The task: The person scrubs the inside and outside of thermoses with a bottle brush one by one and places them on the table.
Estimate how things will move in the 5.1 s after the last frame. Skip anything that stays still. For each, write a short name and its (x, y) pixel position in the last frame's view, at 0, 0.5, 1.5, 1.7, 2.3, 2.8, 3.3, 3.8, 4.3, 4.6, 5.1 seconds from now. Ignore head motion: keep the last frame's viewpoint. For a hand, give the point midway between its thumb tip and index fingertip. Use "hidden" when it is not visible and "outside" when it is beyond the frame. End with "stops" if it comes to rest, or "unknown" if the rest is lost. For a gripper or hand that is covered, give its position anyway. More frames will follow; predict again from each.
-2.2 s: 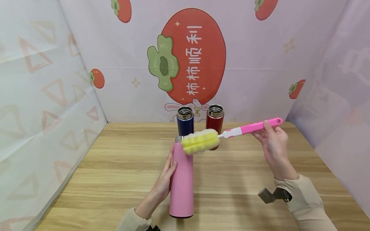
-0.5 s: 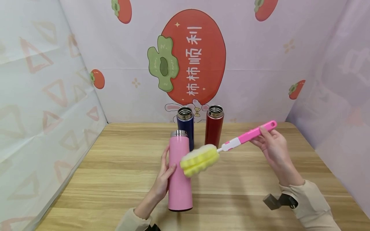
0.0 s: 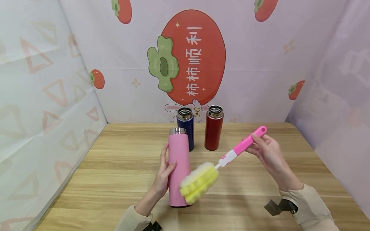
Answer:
pink thermos: (179, 168) (181, 168) (180, 176) (180, 175) (183, 178) (185, 176) (184, 172) (184, 168) (184, 167) (184, 169) (184, 172)
bottle brush with pink handle and yellow sponge: (227, 159) (226, 169) (234, 137) (233, 136) (232, 131) (236, 126) (234, 133) (230, 149) (228, 160) (229, 157) (232, 139)
left hand: (172, 153) (173, 153) (175, 160) (176, 161) (180, 162) (178, 163) (175, 159) (175, 156) (176, 155) (177, 156) (176, 159)
right hand: (253, 137) (249, 141) (265, 122) (265, 121) (266, 118) (271, 113) (267, 116) (258, 125) (250, 133) (252, 130) (263, 119)

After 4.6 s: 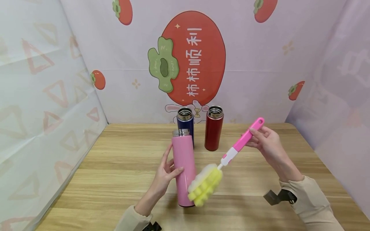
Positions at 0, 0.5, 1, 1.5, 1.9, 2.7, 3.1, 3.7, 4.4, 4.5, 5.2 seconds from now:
bottle brush with pink handle and yellow sponge: (228, 157) (232, 139) (237, 131) (239, 128) (243, 128) (240, 132) (234, 149) (231, 163) (234, 141) (235, 137) (246, 128)
right hand: (251, 130) (262, 119) (271, 115) (276, 114) (278, 116) (275, 117) (262, 126) (252, 134) (264, 120) (266, 118) (282, 119)

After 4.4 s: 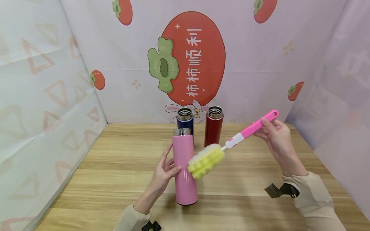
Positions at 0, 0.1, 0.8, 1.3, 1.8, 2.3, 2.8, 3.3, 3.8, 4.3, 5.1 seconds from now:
pink thermos: (185, 167) (185, 167) (184, 162) (176, 148) (171, 138) (171, 138) (173, 136) (170, 134) (164, 137) (164, 138) (167, 136)
bottle brush with pink handle and yellow sponge: (234, 141) (235, 137) (245, 128) (249, 139) (247, 152) (242, 151) (228, 155) (228, 158) (238, 154) (234, 152) (224, 159)
left hand: (176, 156) (176, 155) (175, 151) (165, 140) (159, 133) (158, 132) (159, 130) (157, 130) (151, 133) (151, 134) (155, 133)
right hand: (264, 120) (266, 118) (282, 119) (287, 133) (282, 142) (276, 144) (260, 146) (262, 148) (273, 144) (267, 143) (256, 148)

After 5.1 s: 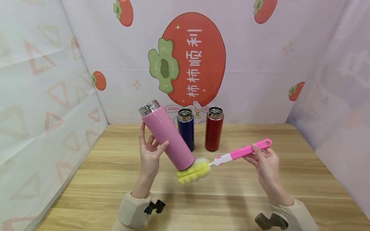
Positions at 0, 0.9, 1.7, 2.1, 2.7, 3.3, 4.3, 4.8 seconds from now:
pink thermos: (167, 136) (152, 140) (144, 139) (143, 138) (141, 143) stops
bottle brush with pink handle and yellow sponge: (224, 159) (238, 156) (253, 156) (254, 156) (255, 156) (255, 155) (255, 152) (255, 152)
left hand: (155, 133) (145, 138) (138, 136) (138, 135) (135, 140) (131, 143) (167, 145) (178, 133)
right hand: (257, 148) (271, 146) (287, 145) (289, 145) (290, 146) (290, 146) (288, 142) (288, 142)

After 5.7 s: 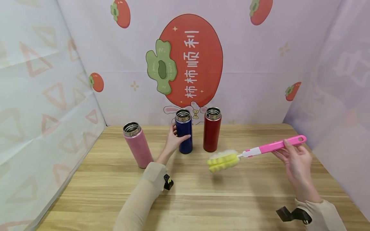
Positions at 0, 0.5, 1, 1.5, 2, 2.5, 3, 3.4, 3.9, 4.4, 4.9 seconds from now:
dark blue thermos: (184, 132) (184, 134) (188, 143) (190, 154) (191, 164) (192, 168) stops
bottle brush with pink handle and yellow sponge: (254, 151) (255, 152) (258, 149) (261, 144) (265, 136) (261, 124) (244, 120) (234, 112) (207, 106) (193, 112) (193, 120)
left hand: (183, 128) (183, 131) (187, 140) (190, 152) (191, 161) (191, 166) stops
right hand: (287, 141) (288, 142) (292, 139) (299, 135) (304, 127) (302, 111) (283, 101) (266, 83) (219, 63) (190, 78) (190, 89)

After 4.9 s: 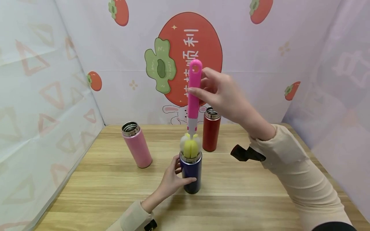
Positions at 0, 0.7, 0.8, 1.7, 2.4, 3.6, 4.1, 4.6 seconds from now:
dark blue thermos: (191, 169) (191, 170) (191, 170) (191, 169) (186, 168) (175, 174) stops
bottle brush with pink handle and yellow sponge: (193, 121) (191, 132) (191, 133) (191, 148) (198, 152) (225, 155) (228, 154) (220, 156)
left hand: (190, 167) (190, 166) (190, 166) (190, 166) (187, 167) (181, 175) stops
right hand: (190, 89) (187, 106) (188, 107) (187, 129) (206, 136) (260, 139) (264, 138) (252, 143)

